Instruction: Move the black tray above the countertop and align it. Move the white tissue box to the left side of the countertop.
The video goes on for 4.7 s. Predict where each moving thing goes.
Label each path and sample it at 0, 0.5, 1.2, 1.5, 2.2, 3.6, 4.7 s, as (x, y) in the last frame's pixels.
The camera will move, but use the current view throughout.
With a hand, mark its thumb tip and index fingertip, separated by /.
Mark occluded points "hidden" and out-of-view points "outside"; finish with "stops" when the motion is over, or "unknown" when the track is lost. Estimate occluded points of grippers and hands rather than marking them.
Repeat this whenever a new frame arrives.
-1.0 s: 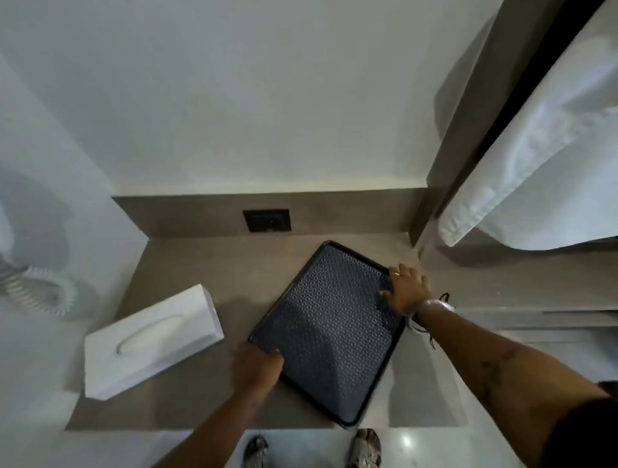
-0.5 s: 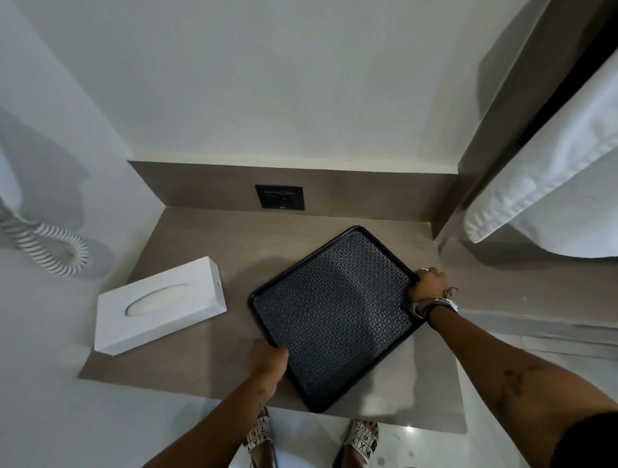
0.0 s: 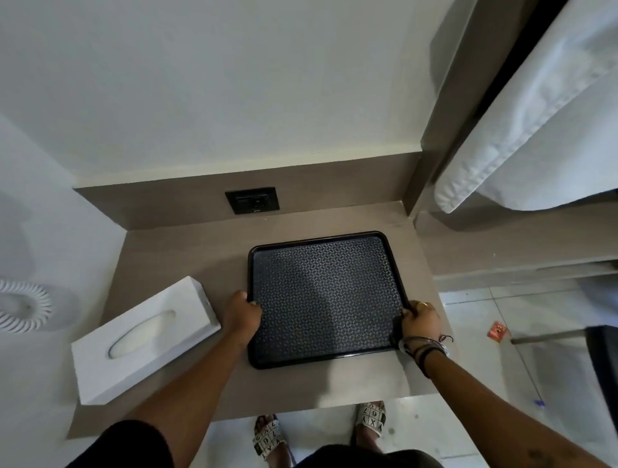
black textured tray: (326, 298) (322, 297) (324, 281) (321, 262) (319, 255) (312, 257) (312, 257)
white tissue box: (145, 338) (145, 338) (145, 338) (145, 338) (145, 338) (130, 282) (119, 266)
left hand: (251, 305)/(250, 310) (287, 317)/(262, 294) (314, 358)/(295, 325) (309, 329)/(291, 298) (295, 312)/(278, 283) (164, 284)/(107, 270) (163, 296)/(133, 264)
right hand: (409, 312)/(408, 308) (390, 321)/(409, 303) (337, 349)/(353, 315) (333, 327)/(348, 298) (316, 328)/(329, 294) (232, 382)/(242, 338) (235, 379)/(243, 337)

